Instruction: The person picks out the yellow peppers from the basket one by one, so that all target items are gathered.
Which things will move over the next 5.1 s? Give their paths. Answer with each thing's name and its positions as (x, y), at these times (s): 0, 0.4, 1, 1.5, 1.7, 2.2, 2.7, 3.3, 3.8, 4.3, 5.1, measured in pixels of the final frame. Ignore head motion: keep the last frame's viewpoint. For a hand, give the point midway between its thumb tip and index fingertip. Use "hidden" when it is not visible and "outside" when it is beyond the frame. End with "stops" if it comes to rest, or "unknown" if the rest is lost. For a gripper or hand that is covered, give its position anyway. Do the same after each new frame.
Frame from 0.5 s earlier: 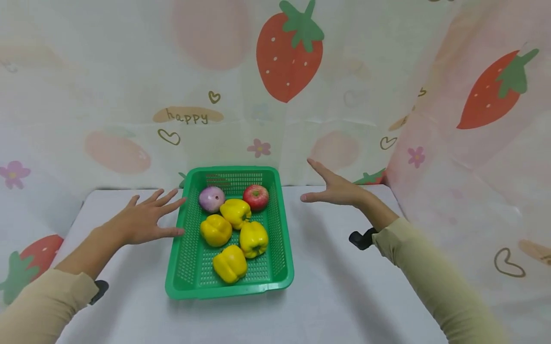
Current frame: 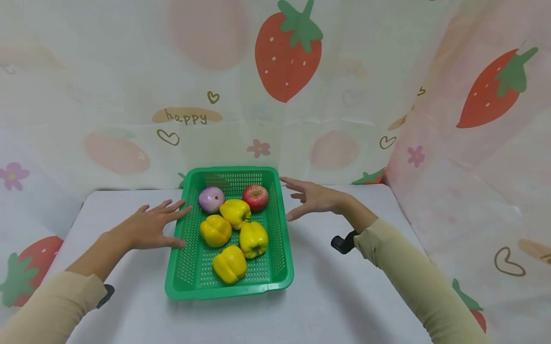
yellow bell pepper: (253, 239) (253, 239) (253, 239) (253, 239) (253, 239) (253, 239) (253, 241) (251, 241) (251, 235) (249, 228) (254, 196)
right hand: (279, 195) (264, 204) (252, 209) (247, 214) (244, 217) (245, 221) (245, 226) (247, 228) (246, 224) (245, 217) (250, 188)

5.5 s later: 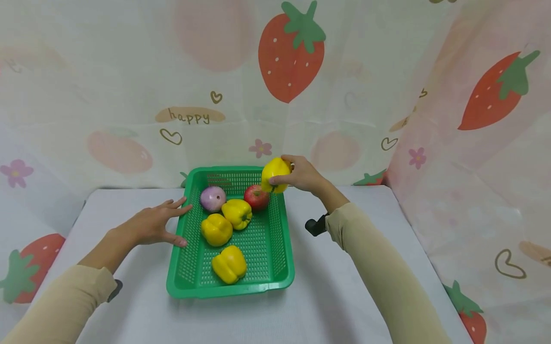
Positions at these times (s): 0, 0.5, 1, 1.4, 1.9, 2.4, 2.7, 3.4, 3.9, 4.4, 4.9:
yellow bell pepper: (276, 176) (303, 171) (324, 185) (322, 195) (319, 203) stops
right hand: (272, 168) (298, 167) (316, 182) (318, 187) (315, 195) (316, 195) (317, 189) (292, 168) (263, 175) (244, 191) (237, 198)

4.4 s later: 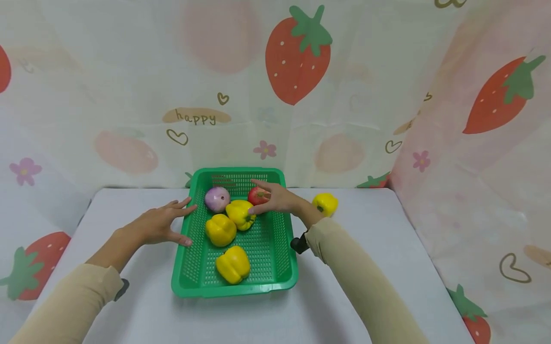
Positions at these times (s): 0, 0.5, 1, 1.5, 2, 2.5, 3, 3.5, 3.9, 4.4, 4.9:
yellow bell pepper: (241, 215) (241, 215) (238, 216) (237, 215) (237, 216) (241, 219) (246, 209) (266, 188) (303, 174) (345, 177) (361, 192)
right hand: (249, 192) (241, 199) (238, 202) (236, 207) (236, 208) (238, 210) (244, 200) (264, 182) (299, 169) (338, 173) (353, 185)

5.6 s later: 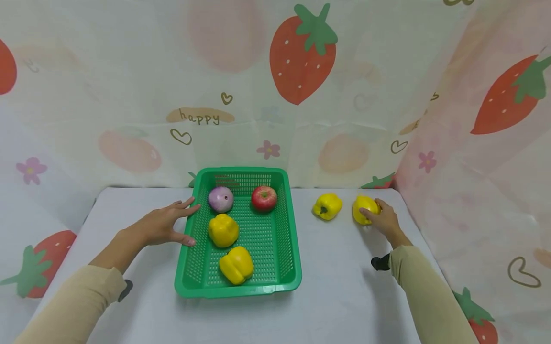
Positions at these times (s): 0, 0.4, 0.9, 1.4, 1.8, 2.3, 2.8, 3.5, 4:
right hand: (359, 201) (358, 202) (357, 195) (331, 171) (298, 168) (265, 170) (242, 188) (218, 210) (217, 221)

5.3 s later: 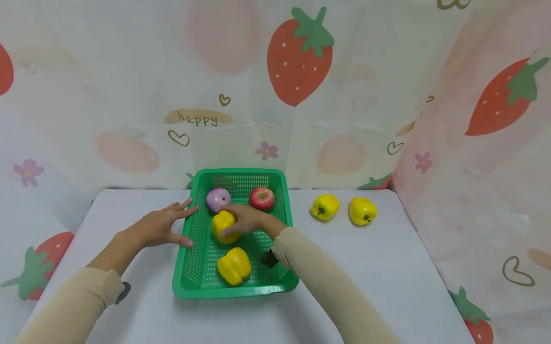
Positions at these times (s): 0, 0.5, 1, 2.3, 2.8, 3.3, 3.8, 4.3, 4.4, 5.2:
yellow bell pepper: (226, 226) (237, 219) (264, 210) (350, 220) (366, 229) (371, 235) stops
right hand: (221, 219) (232, 212) (258, 204) (340, 210) (355, 219) (360, 225) (362, 226) (364, 215) (362, 208) (302, 184)

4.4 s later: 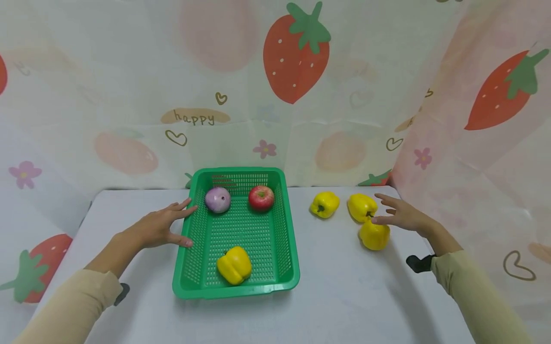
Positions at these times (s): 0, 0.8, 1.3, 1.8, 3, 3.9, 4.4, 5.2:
right hand: (362, 205) (300, 182) (264, 193) (241, 213) (226, 246) (224, 251) (225, 252) (227, 255)

